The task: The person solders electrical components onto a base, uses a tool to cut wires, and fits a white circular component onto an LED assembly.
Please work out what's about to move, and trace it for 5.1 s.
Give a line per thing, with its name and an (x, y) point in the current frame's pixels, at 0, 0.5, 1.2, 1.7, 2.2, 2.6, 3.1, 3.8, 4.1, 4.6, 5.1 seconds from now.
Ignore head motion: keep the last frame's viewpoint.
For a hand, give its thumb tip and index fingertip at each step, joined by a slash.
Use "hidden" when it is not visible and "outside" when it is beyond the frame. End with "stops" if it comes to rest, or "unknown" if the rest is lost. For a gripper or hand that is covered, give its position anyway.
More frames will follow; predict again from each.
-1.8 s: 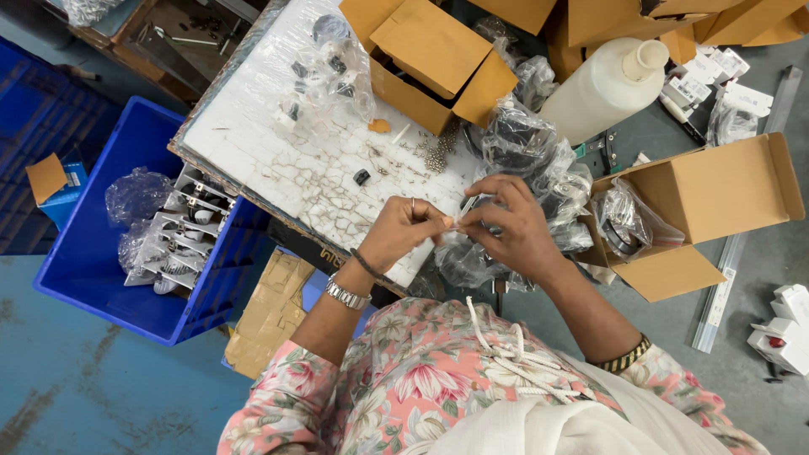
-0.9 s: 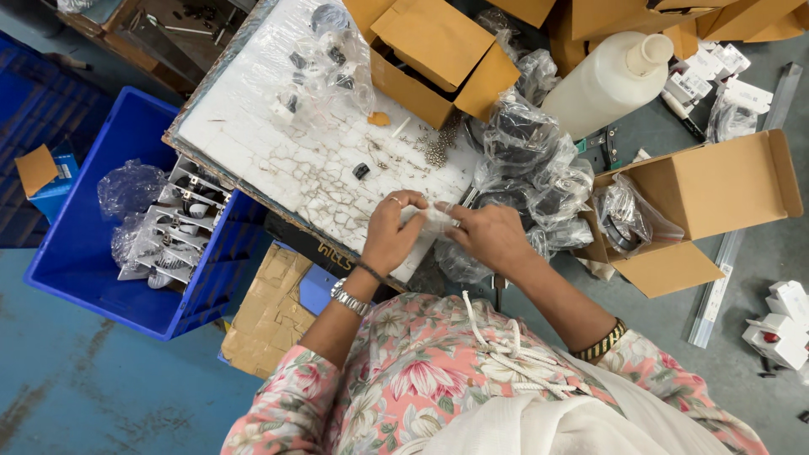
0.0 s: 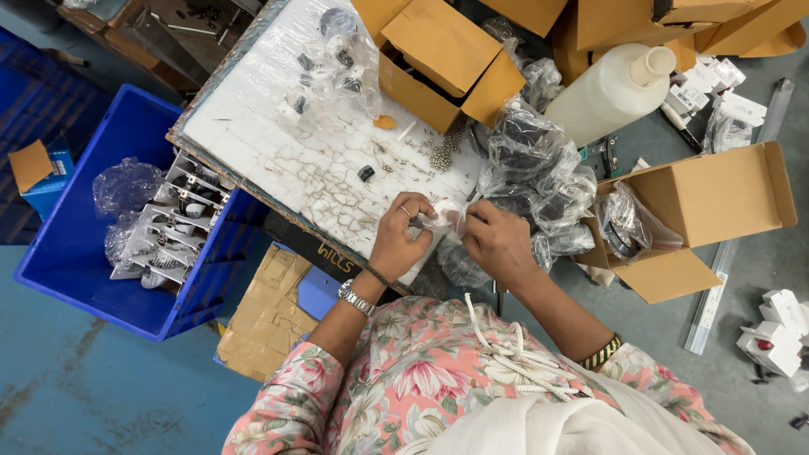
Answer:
small clear plastic bag of parts: (440, 217) (404, 175) (398, 139) (398, 139) (398, 139) (398, 139) (398, 139) (398, 139) (398, 139) hidden hidden
white circular LED holder: hidden (481, 200) (469, 186) (461, 280) (468, 437) outside outside outside outside outside outside
blue stool with cardboard-patched seat: (281, 313) (281, 313) (281, 313) (281, 313) (281, 313) (281, 313) (281, 313) outside outside hidden hidden
left hand: (429, 230)/(430, 214) (405, 185)/(395, 179) (393, 156)/(400, 130) (449, 280)/(449, 279) (462, 429)/(441, 437) (406, 447)/(394, 394) (222, 397)/(218, 351) (212, 408)/(211, 401) outside outside outside
right hand: (464, 231)/(460, 222) (490, 197)/(479, 196) (481, 197)/(473, 177) (473, 292)/(470, 264) (473, 443)/(461, 415) outside (402, 448)/(396, 444) outside outside outside outside

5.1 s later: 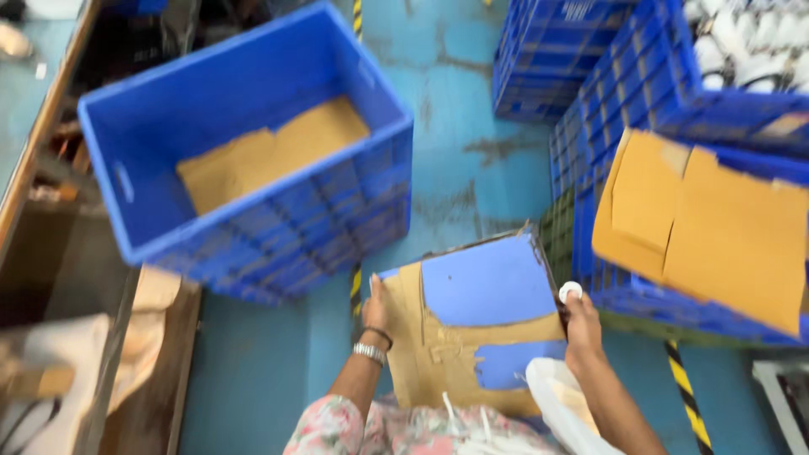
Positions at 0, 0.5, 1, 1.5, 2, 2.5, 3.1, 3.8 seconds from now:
white circular LED holder: (570, 292) (530, 186) (552, 137) (511, 56) outside outside outside hidden
blue stool with cardboard-patched seat: (470, 329) (457, 224) (485, 170) (491, 99) (465, 25) outside outside outside
blue crate with cardboard liner marked 18-W: (257, 154) (246, 114) (262, 141) (270, 166) (268, 173) stops
left hand: (375, 275)/(393, 297) (357, 135)/(329, 122) (327, 154)/(328, 161) (248, 163)/(245, 167) (308, 63)/(280, 62) outside outside/(329, 12) outside
right hand: (574, 288)/(565, 284) (537, 190)/(529, 191) (532, 130)/(526, 136) (524, 44)/(522, 53) outside outside outside outside

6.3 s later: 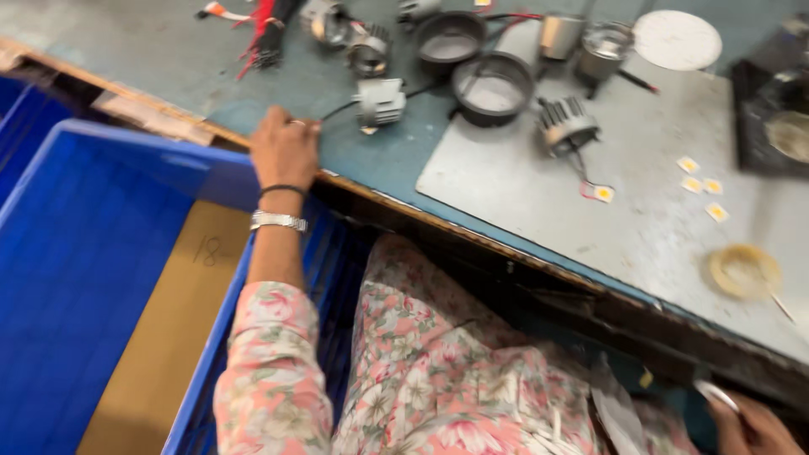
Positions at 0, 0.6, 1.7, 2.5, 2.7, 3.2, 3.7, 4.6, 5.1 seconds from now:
white circular LED holder: hidden (603, 296) (631, 199) (575, 194) (570, 193) (568, 195) (574, 196) (574, 196) (582, 199)
grey heat sink with wired LED chip: (379, 101) (347, 115) (560, 226) (566, 218) (562, 206) (548, 213) (546, 208) hidden hidden
left hand: (316, 126)/(309, 124) (291, 25)/(297, 25) (556, 206)/(553, 202) (561, 204)/(549, 209) (564, 202)/(550, 207) (562, 205)/(552, 187) (563, 209)/(553, 180) (564, 208)/(561, 186) (571, 210)/(567, 190)

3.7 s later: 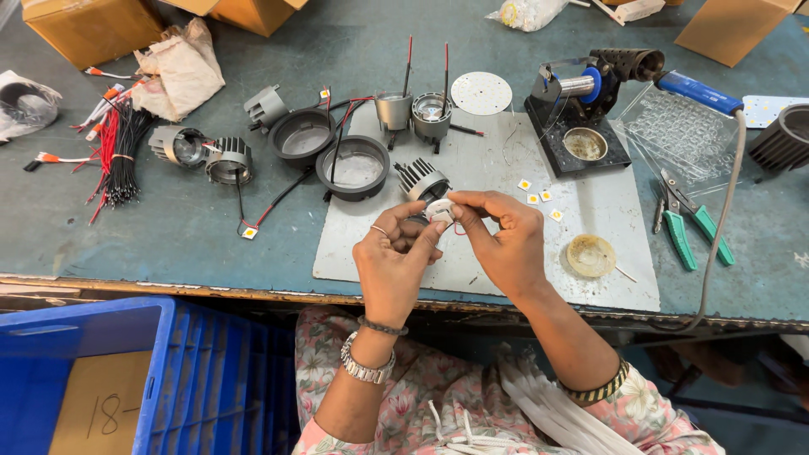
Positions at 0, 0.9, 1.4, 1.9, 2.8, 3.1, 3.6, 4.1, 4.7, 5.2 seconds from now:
left hand: (437, 225)/(424, 205) (438, 224)/(432, 208) (443, 224)/(435, 210) stops
right hand: (455, 209)/(454, 195) (447, 223)/(446, 199) (452, 218)/(447, 203) (455, 213)/(448, 192) (459, 210)/(452, 193) (458, 209)/(451, 194) (457, 209)/(451, 196) (457, 205)/(451, 196) (451, 227)/(444, 191) (456, 221)/(446, 196)

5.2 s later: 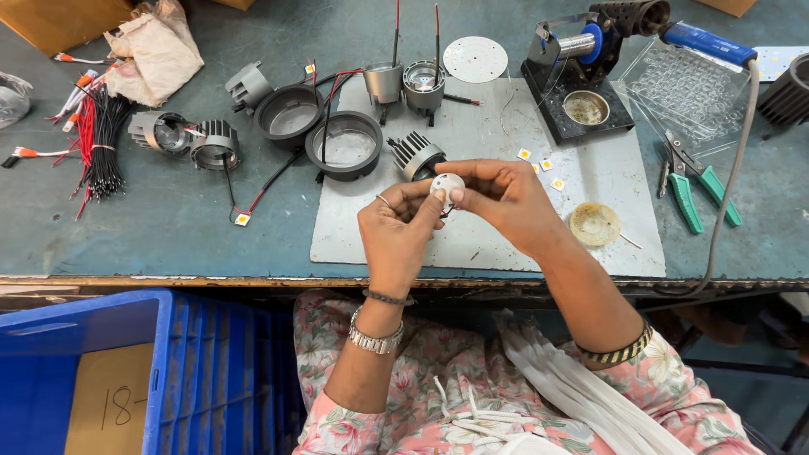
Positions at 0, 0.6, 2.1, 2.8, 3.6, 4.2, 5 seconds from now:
white circular LED holder: (447, 190) (461, 187) (463, 186) (483, 160) (466, 152) (466, 146) (467, 212)
grey heat sink with wired LED chip: hidden (425, 226) (421, 216) (324, 194) (351, 226) stops
left hand: (440, 193)/(436, 185) (457, 207)/(447, 178) (428, 203)/(426, 198) (377, 195)/(374, 192) (439, 248)/(437, 240) (436, 230)/(438, 214) (467, 222)/(462, 204)
right hand: (452, 196)/(441, 170) (464, 183)/(456, 170) (478, 184)/(469, 173) (491, 169)/(492, 161) (477, 159)/(477, 153) (470, 157)/(470, 152) (482, 193)/(479, 188)

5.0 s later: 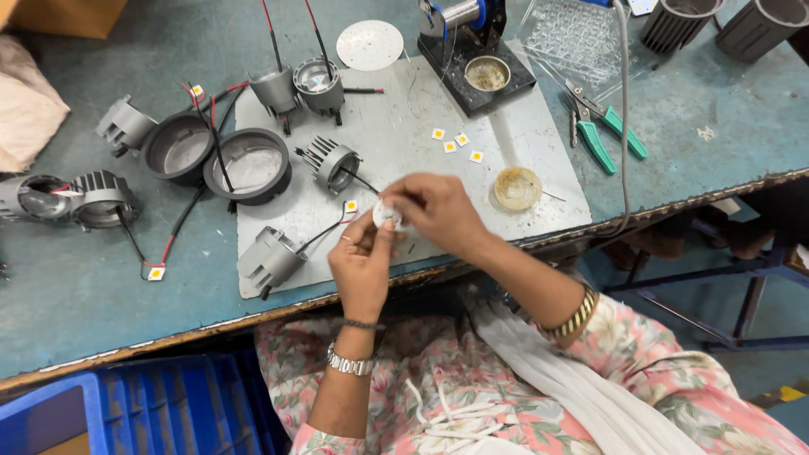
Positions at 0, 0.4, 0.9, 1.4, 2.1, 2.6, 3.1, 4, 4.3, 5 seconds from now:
white circular LED holder: (387, 215) (392, 233) (394, 237) (394, 234) (396, 236) (400, 237) (401, 239) (421, 274) (421, 274) (422, 254)
small square yellow-and-white LED chip: (450, 147) (439, 166) (424, 193) (406, 225) (396, 238) (398, 240) (398, 241) (420, 276) (420, 276) (421, 257)
left hand: (388, 226)/(380, 208) (389, 239)/(382, 218) (385, 244)/(386, 226) (385, 243)/(385, 227) (391, 246)/(389, 223) (396, 245)/(394, 228) (391, 243)/(392, 229) (404, 297)/(405, 283) (404, 294)/(405, 284) (403, 269)/(410, 249)
right hand: (398, 193)/(395, 188) (442, 152)/(437, 144) (440, 149)/(431, 143) (416, 221)/(408, 211) (404, 231)/(398, 197) (404, 237)/(396, 201) (418, 227)/(402, 212) (429, 279)/(434, 279) (428, 277)/(434, 278) (434, 250)/(432, 245)

